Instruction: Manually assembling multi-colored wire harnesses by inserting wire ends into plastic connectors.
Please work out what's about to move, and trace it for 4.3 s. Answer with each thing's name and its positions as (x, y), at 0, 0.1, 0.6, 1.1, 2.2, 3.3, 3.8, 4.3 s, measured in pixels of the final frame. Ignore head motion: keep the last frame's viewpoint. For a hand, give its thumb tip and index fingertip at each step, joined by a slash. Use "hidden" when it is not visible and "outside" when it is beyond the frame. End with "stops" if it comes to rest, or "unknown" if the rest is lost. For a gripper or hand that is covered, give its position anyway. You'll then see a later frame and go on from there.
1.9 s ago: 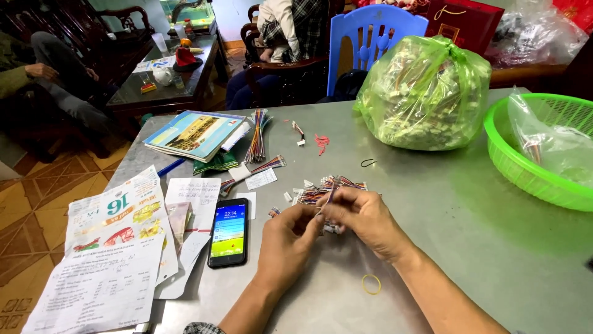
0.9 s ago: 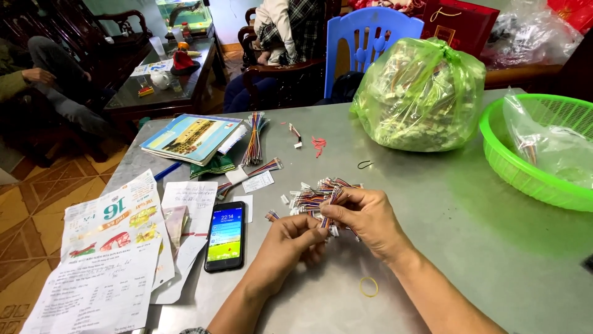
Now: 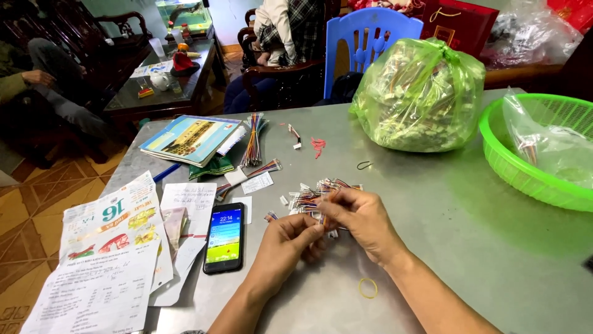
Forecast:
multi-colored wire harness: (328, 206) (333, 205) (353, 202) (350, 203) (339, 203) (329, 208) (326, 210) (326, 212)
left hand: (322, 225)/(321, 239) (325, 226)/(324, 240) (331, 245)/(327, 232) (333, 243)/(328, 241) (310, 215)/(316, 206) stops
right hand: (319, 205)/(325, 212) (324, 198)/(322, 205) (340, 191)/(341, 204) (335, 197)/(340, 201) (323, 208)/(327, 205) (317, 221)/(319, 215) (316, 224)/(320, 221) (314, 224)/(323, 224)

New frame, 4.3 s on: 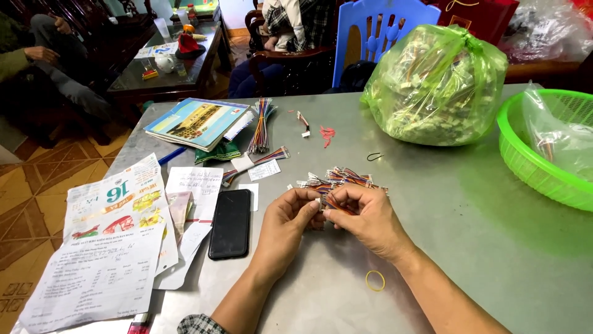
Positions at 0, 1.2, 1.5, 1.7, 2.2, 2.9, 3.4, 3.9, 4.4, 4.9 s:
right hand: (322, 214)/(332, 214) (326, 206)/(333, 207) (327, 206)/(335, 205) (327, 206)/(335, 206) (330, 209)/(337, 206) (330, 210)/(336, 206) (327, 213)/(342, 210) (331, 210)/(346, 208) (330, 213)/(347, 211) (326, 213)/(341, 209)

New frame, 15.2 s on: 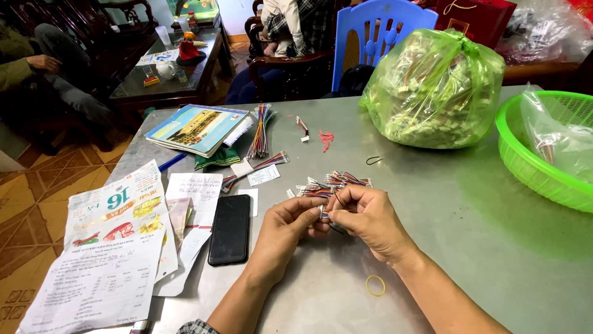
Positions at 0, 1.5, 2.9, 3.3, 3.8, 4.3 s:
multi-colored wire harness: (330, 208) (329, 212) hidden (412, 203) stops
multi-colored wire harness: hidden hidden hidden (346, 187) (330, 193) (330, 195)
small white plastic connector: (322, 213) (323, 215) (393, 184) stops
left hand: (319, 210)/(327, 204) (322, 211)/(329, 206) (292, 202)/(295, 201) (297, 203)/(302, 202) (327, 214)/(324, 222) (325, 215)/(322, 226)
right hand: (328, 213)/(337, 214) (334, 216)/(338, 218) (354, 218)/(353, 211) (357, 200)/(351, 195) (330, 202)/(329, 201) (322, 209)/(330, 216)

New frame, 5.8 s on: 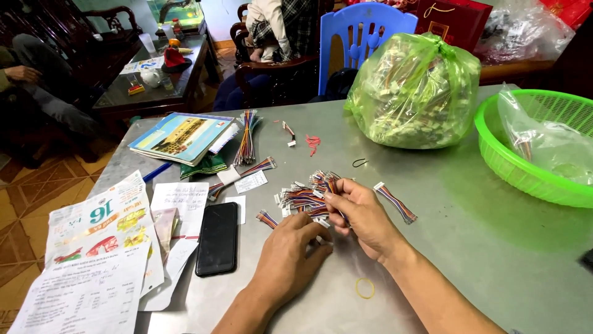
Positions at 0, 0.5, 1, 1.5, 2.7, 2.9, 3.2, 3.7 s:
multi-colored wire harness: (335, 199) (330, 194) (321, 198) (317, 202) (316, 209) (319, 203) stops
left hand: (329, 249)/(329, 242) (313, 223)/(316, 221) (298, 210)/(299, 203) (298, 209)/(305, 201) (305, 210)/(307, 214) (305, 211)/(309, 215) (307, 218)/(309, 201) (308, 218)/(310, 202)
right hand: (325, 194)/(330, 199) (321, 202)/(323, 203) (313, 210)/(311, 208) (312, 214)/(311, 214) (310, 219)/(319, 220) (312, 215)/(319, 214) (316, 215)/(321, 214) (316, 219)/(320, 217)

